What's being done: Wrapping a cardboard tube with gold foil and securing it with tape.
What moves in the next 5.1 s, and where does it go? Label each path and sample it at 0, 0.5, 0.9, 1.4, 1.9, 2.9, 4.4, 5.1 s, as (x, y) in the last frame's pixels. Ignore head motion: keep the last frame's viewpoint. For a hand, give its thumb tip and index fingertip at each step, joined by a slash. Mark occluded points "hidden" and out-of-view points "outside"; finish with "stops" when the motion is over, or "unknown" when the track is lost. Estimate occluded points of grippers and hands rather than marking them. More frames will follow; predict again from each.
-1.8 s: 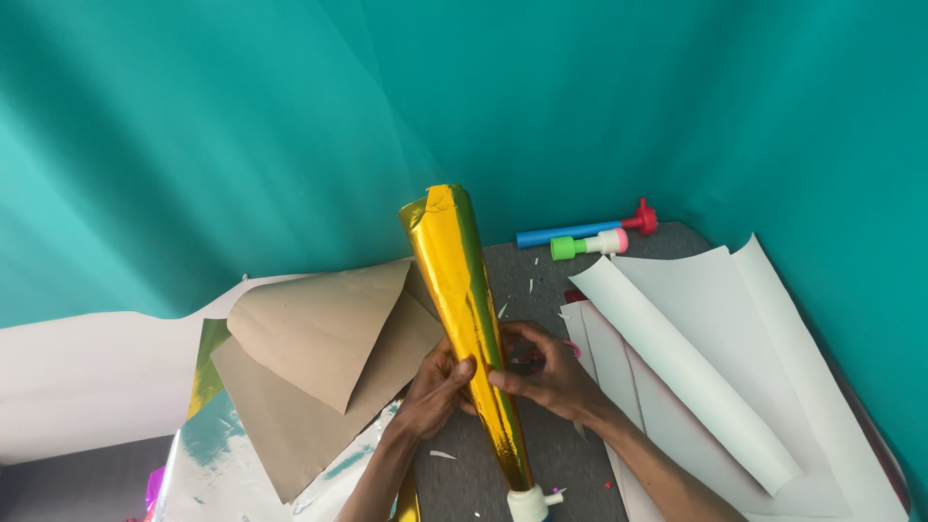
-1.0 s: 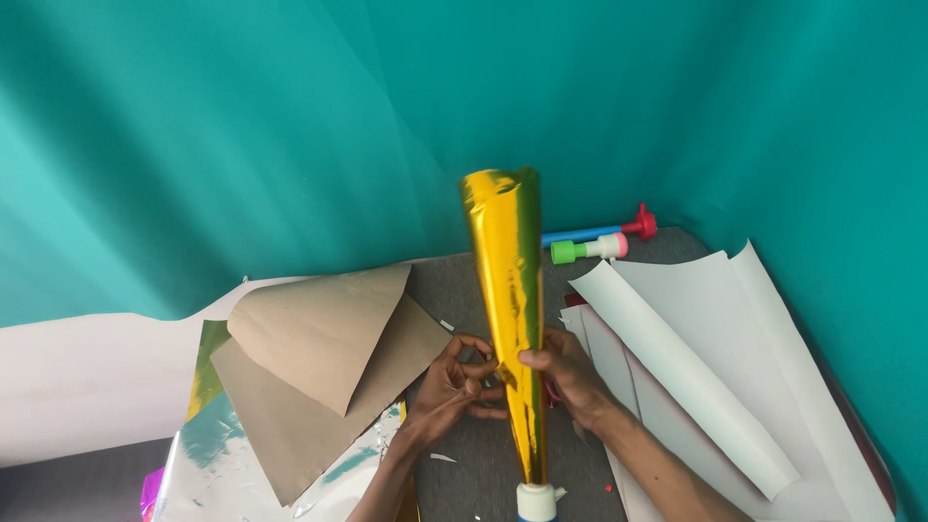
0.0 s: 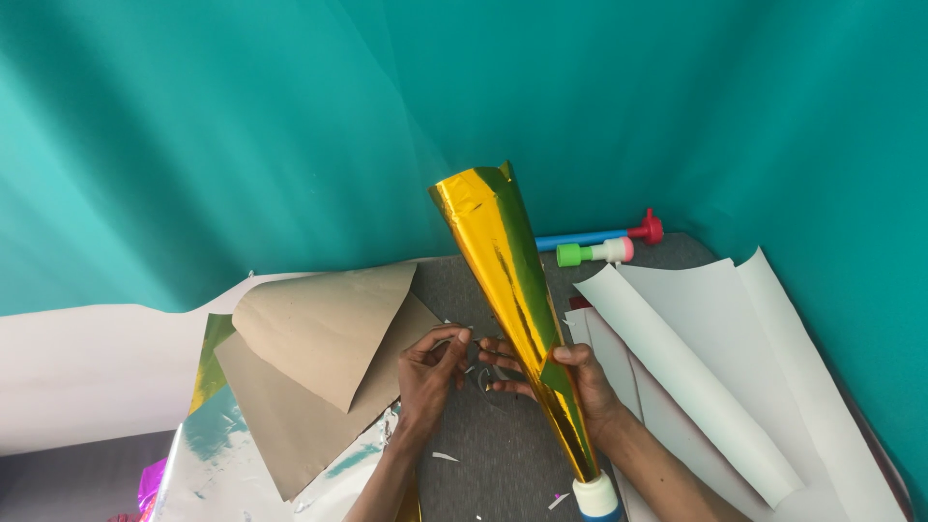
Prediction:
gold foil-wrapped cone horn: (528, 319) (529, 305) (517, 312) (508, 317) (515, 324) (534, 316) (528, 317) (525, 318)
left hand: (467, 338)/(470, 333) (456, 354)/(456, 334) (499, 370)/(435, 300) (500, 367)/(438, 294) (504, 374)/(446, 294) (461, 358)/(469, 318) (486, 363)/(483, 353) (490, 365)/(484, 352)
right hand: (552, 350)/(499, 323) (543, 343)/(508, 322) (519, 351)/(505, 336) (519, 364)/(495, 343) (518, 370)/(502, 345) (524, 353)/(516, 335) (514, 359)/(508, 336) (511, 360)/(507, 337)

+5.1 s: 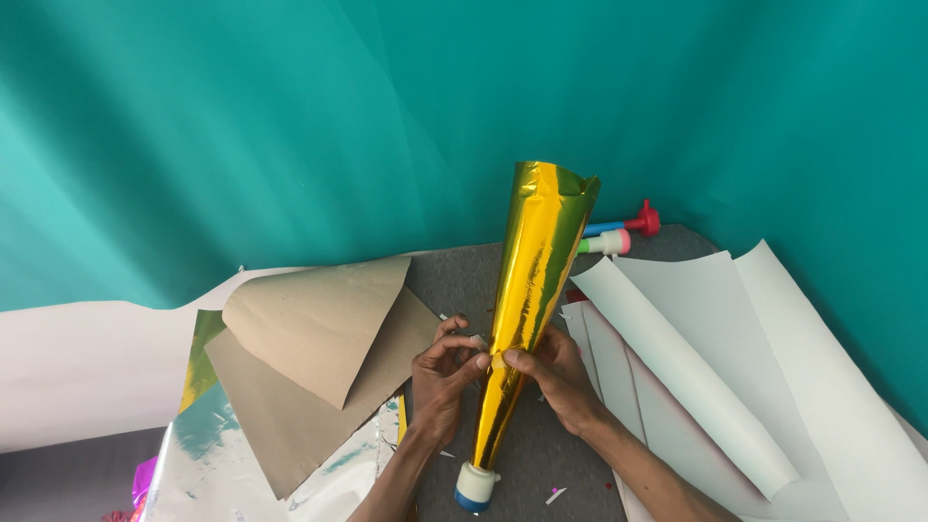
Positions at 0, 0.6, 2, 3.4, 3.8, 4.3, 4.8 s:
right hand: (508, 355)/(504, 332) (507, 356)/(503, 331) (509, 352)/(510, 326) (511, 361)/(505, 334) (509, 361)/(501, 333) (510, 361)/(505, 333) (500, 373)/(495, 349)

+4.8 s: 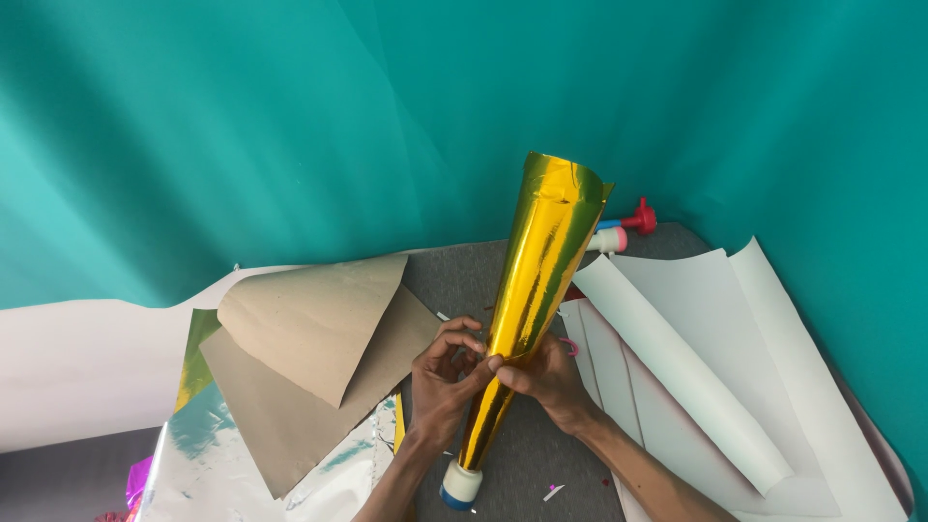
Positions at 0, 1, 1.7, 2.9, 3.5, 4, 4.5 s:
gold foil-wrapped cone horn: (523, 306) (514, 317) (535, 307) (567, 297) (478, 288) (477, 295) (456, 307)
left hand: (495, 363)/(484, 351) (473, 347)/(471, 343) (489, 357)/(506, 351) (476, 361)/(471, 299) (398, 334)/(407, 306) (403, 340)/(411, 310) (382, 334)/(394, 311)
right hand: (498, 371)/(493, 346) (511, 383)/(485, 342) (506, 361)/(501, 339) (559, 310)/(549, 287) (552, 310)/(594, 267) (556, 308)/(590, 267) (551, 312)/(552, 294)

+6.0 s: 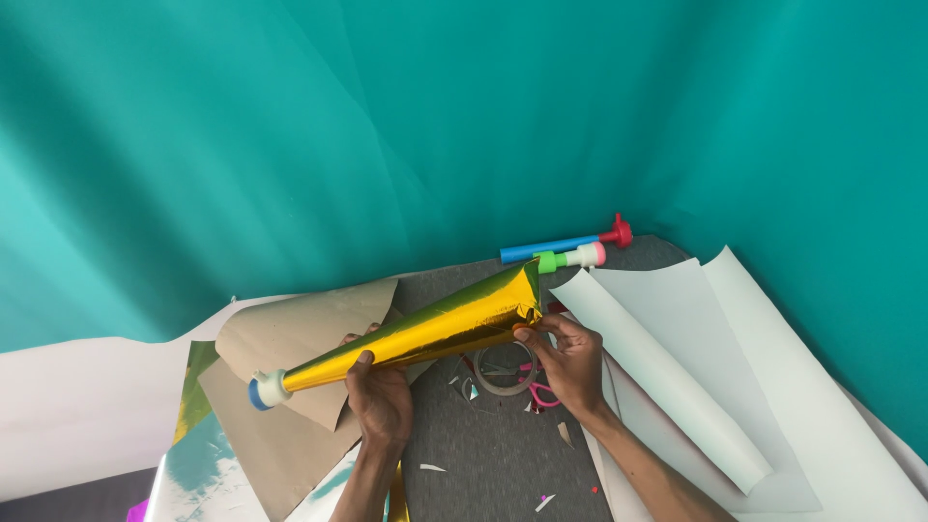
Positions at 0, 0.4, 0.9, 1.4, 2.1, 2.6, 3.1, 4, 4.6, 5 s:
left hand: (369, 353)/(361, 337) (362, 352)/(356, 333) (366, 356)/(358, 334) (366, 362)/(360, 338) (367, 360)/(359, 335) (376, 365)/(362, 339) (368, 364)/(357, 339) (350, 361)/(353, 338) (354, 362)/(357, 338) (352, 344)/(368, 328)
right hand: (518, 335)/(520, 321) (514, 339)/(507, 326) (538, 321)/(530, 325) (546, 323)/(533, 323) (542, 324)/(531, 304) (525, 329)/(520, 295) (505, 356)/(503, 316) (503, 361)/(500, 337) (495, 371)/(493, 357) (518, 384)/(505, 335)

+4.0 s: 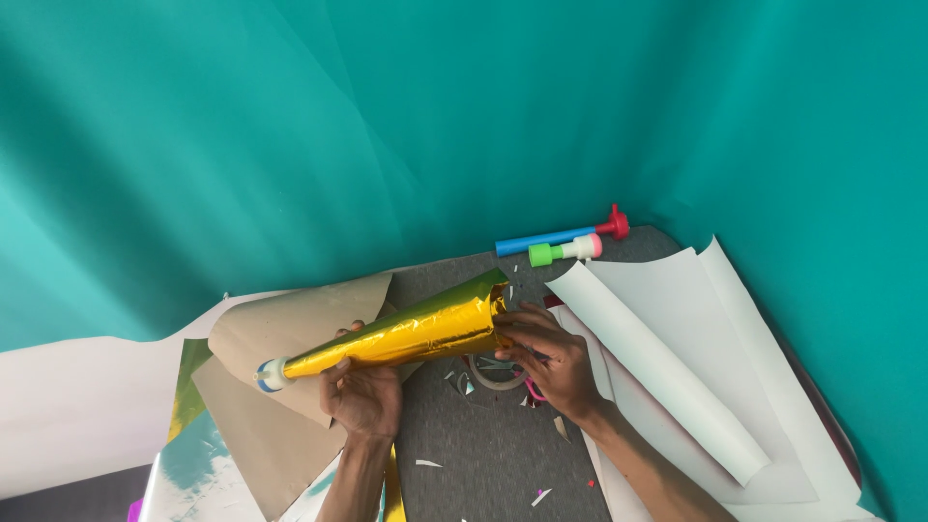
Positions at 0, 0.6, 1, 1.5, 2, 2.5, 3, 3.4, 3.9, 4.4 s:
gold foil-wrapped cone horn: (403, 336) (409, 337) (410, 332) (421, 366) (428, 364) (417, 360) (412, 353) (403, 352) stops
left hand: (344, 357)/(347, 334) (348, 358)/(351, 334) (346, 340)/(362, 324) (348, 334)/(373, 334) (362, 335)/(384, 334) (348, 335)/(374, 337) (344, 336)/(371, 336) (332, 338)/(372, 338) (333, 337)/(364, 333) (338, 338)/(371, 336)
right hand: (499, 356)/(496, 332) (491, 366)/(489, 352) (513, 379)/(501, 330) (532, 354)/(510, 341) (517, 346)/(506, 337) (504, 357)/(479, 332) (529, 356)/(518, 316) (500, 377)/(493, 371) (488, 384)/(483, 378) (486, 379)/(484, 381)

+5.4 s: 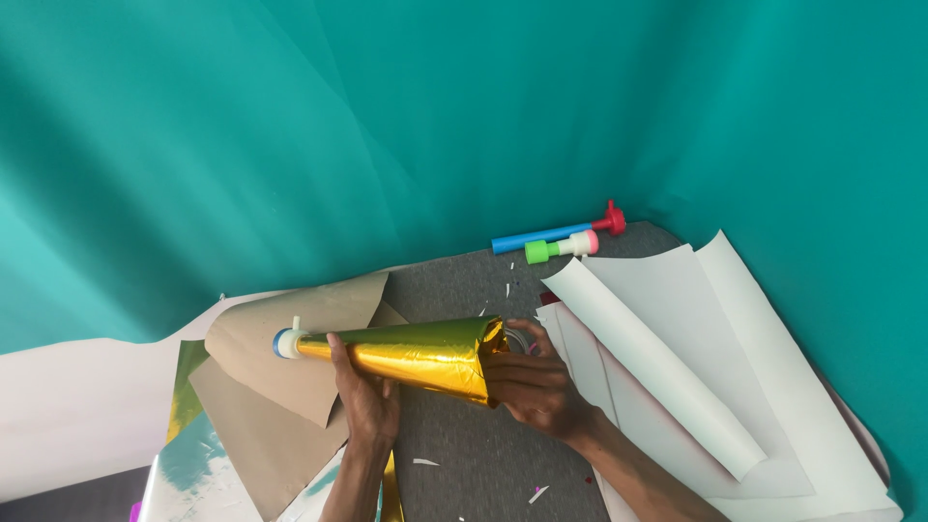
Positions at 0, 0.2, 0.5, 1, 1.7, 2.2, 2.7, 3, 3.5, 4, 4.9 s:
gold foil-wrapped cone horn: (406, 354) (402, 346) (399, 350) (399, 346) (406, 337) (415, 326) (409, 330) (407, 331) (403, 337) (409, 342) (409, 344)
left hand: (333, 341)/(367, 337) (349, 343)/(367, 319) (331, 342)/(366, 336) (333, 340)/(371, 334) (344, 335)/(371, 333) (358, 335)/(383, 324) (358, 331)/(379, 323) (354, 332)/(374, 326) (345, 334)/(377, 328) (359, 330)/(385, 335) (364, 330)/(387, 333)
right hand: (486, 384)/(483, 392) (481, 387)/(484, 380) (500, 372)/(489, 364) (495, 378)/(485, 377) (479, 390)/(484, 357) (493, 368)/(495, 366) (506, 366)/(493, 361) (484, 378)/(485, 361) (518, 350)/(508, 322) (510, 330)/(503, 316) (508, 336)/(503, 329)

